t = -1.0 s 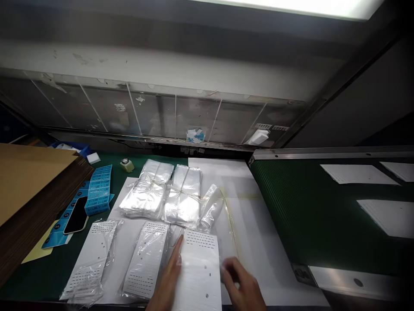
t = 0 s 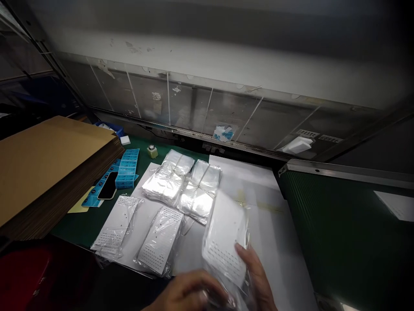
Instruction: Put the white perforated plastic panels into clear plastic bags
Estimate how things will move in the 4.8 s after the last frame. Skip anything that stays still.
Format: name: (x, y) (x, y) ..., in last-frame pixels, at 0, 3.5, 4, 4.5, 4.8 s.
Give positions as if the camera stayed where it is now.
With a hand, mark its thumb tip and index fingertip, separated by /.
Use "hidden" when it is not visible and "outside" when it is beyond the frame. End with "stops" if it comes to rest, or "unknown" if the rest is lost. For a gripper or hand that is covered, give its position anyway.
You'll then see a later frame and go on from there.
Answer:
white perforated plastic panels: (226, 238) (163, 230) stops
clear plastic bag: (226, 252) (163, 230) stops
white perforated plastic panel: hidden hidden (194, 273) (196, 248) (204, 248)
white ribbed plastic panel: hidden (192, 238) (167, 285) hidden hidden
left hand: (209, 293)/(228, 295) (183, 225)/(189, 217) (191, 225)/(206, 237) (192, 234)/(201, 228) (200, 236)/(204, 231)

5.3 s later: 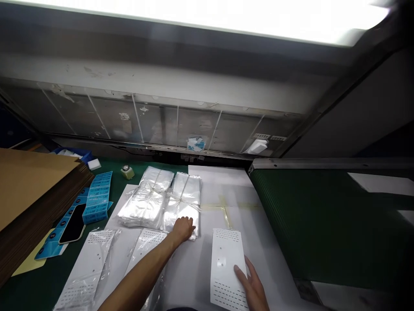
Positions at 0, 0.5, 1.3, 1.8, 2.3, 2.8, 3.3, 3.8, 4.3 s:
white perforated plastic panel: (228, 268) (223, 270) (192, 225) (208, 236) (202, 254) (195, 276) (195, 297) (197, 282) (199, 269)
clear plastic bag: hidden hidden (184, 250) (184, 259) (220, 231) (197, 211) (197, 233) (197, 252) (197, 282)
left hand: (195, 227)/(192, 224) (191, 222)/(189, 221) (190, 229)/(187, 223) (184, 242)/(184, 230) (194, 228)/(197, 223) (181, 243)/(186, 233) (179, 266)/(183, 254) unknown
right hand: (240, 260)/(245, 256) (235, 261)/(239, 255) (194, 233)/(189, 235) (218, 233)/(212, 236) unknown

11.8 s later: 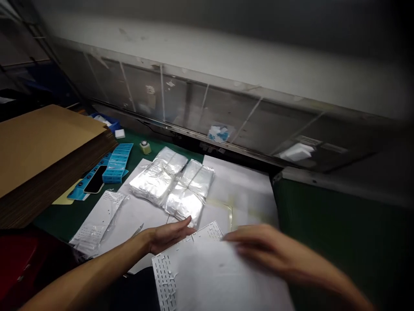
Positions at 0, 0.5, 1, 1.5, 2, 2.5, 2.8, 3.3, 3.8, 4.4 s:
white perforated plastic panels: (210, 276) (188, 252) (202, 260) (216, 252) (218, 255) (213, 276) (210, 271) (203, 249) (205, 255) (202, 246)
left hand: (192, 217)/(207, 241) (181, 243)/(191, 226) (190, 230)/(192, 227) (194, 220)/(192, 217) (193, 224)/(192, 219) (188, 217)/(188, 217) (190, 215)/(188, 218) (190, 219)/(192, 215) (189, 211)/(189, 213) (187, 200)/(190, 200)

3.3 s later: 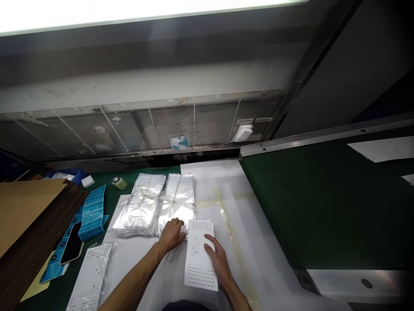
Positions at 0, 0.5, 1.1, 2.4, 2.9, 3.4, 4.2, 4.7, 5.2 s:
white perforated plastic panels: (201, 254) (204, 258) (199, 251) (183, 242) (180, 271) (178, 275) (178, 294) (171, 281) (165, 270)
clear plastic bag: hidden hidden hidden (165, 235) (171, 226) (175, 225) (178, 259) outside (160, 291)
left hand: (183, 231)/(183, 226) (178, 224)/(180, 226) (170, 214)/(173, 213) (156, 254)/(155, 254) (156, 229)/(164, 225) (154, 240)/(163, 231) (156, 279)/(166, 265) (135, 310)/(148, 289) outside
right hand: (208, 243)/(206, 235) (210, 247)/(206, 238) (202, 239)/(199, 234) (184, 238)/(186, 236) (195, 268)/(195, 263) (189, 267)/(195, 253) (199, 288)/(202, 280) unknown

